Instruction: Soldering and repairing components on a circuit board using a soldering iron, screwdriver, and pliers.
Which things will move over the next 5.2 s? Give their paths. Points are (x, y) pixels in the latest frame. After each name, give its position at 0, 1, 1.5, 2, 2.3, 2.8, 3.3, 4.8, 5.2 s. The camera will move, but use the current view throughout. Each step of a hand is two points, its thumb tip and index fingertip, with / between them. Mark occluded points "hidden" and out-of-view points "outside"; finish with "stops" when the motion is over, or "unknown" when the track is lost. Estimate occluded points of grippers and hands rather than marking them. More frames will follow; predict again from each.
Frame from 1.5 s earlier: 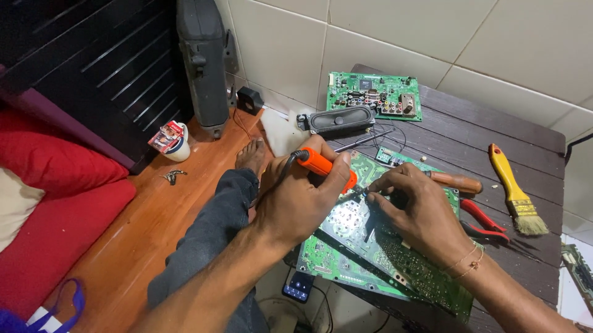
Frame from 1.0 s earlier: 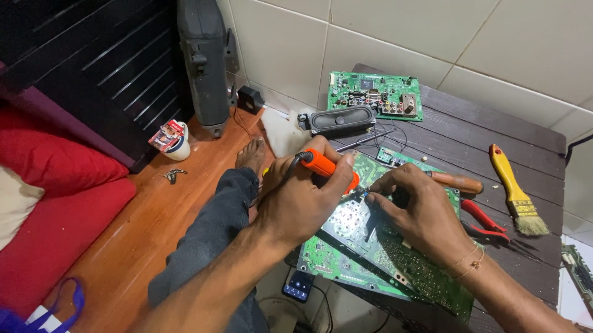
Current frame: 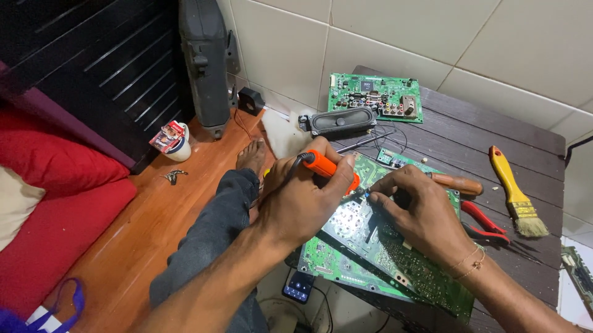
orange soldering iron: (330, 170) (327, 169) (324, 165) (323, 163) (323, 164) (322, 161) (316, 137) (324, 146) (358, 138)
left hand: (348, 162)/(334, 176) (344, 160)/(331, 172) (340, 156)/(330, 171) (339, 155)/(328, 170) (340, 155)/(330, 169) (336, 151)/(328, 164) (320, 124)/(320, 131) (334, 136)/(325, 150) (379, 134)/(369, 142)
right hand: (375, 202)/(378, 199) (372, 202)/(376, 199) (374, 202)/(377, 198) (376, 205)/(376, 197) (376, 209)/(373, 203) (397, 186)/(401, 179) (447, 193)/(440, 181) (429, 217)/(426, 214) (447, 215)/(446, 213)

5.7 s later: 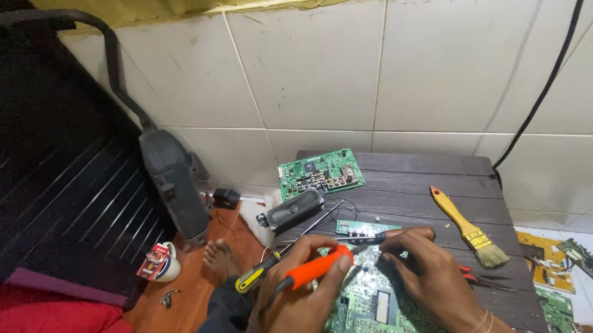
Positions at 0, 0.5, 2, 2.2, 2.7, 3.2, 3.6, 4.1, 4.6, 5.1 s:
orange soldering iron: (326, 265) (305, 235) (305, 237) (308, 237) (322, 245) (309, 240) (311, 242) (315, 244) stops
left hand: (344, 261)/(335, 251) (321, 226)/(312, 241) (316, 223)/(306, 247) (319, 224)/(308, 246) (332, 228)/(321, 249) (321, 224)/(310, 249) (324, 226)/(311, 248) (331, 228)/(318, 249) (331, 229)/(317, 249) (334, 229)/(321, 252)
right hand: (387, 263)/(386, 254) (390, 264)/(387, 257) (374, 275)/(372, 260) stops

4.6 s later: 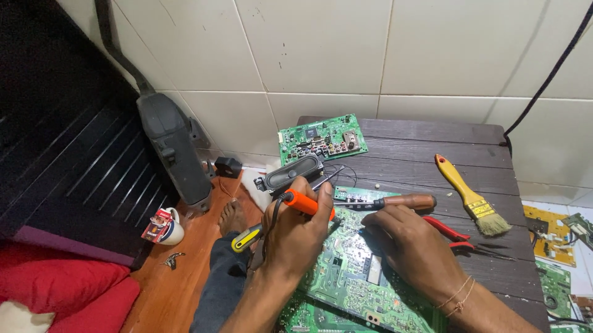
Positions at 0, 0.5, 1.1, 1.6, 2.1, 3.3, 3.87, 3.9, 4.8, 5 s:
right hand: (370, 238)/(369, 224) (371, 237)/(369, 223) (372, 237)/(370, 224) (371, 238)/(370, 222) (374, 234)/(368, 220) (354, 230)/(353, 225) stops

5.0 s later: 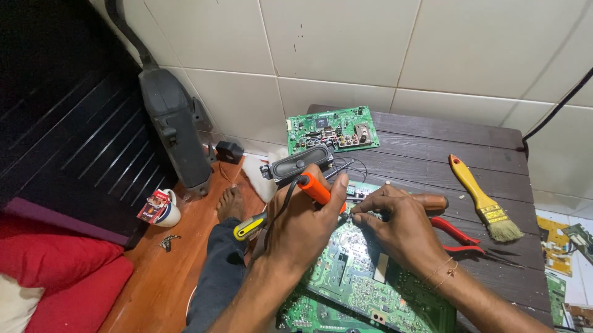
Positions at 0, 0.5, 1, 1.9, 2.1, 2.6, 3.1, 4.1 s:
right hand: (358, 222)/(359, 220) (358, 221)/(360, 220) (356, 222)/(357, 218) (357, 221)/(359, 218) (357, 222)/(360, 219) (358, 220)/(357, 218) (360, 220)/(357, 218) (371, 207)/(368, 204)

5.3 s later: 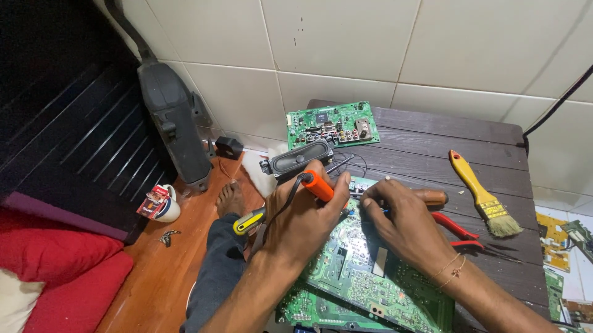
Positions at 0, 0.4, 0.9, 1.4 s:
right hand: (370, 201)/(366, 201) (366, 210)/(362, 205) (363, 218)/(362, 211) (358, 216)/(362, 215)

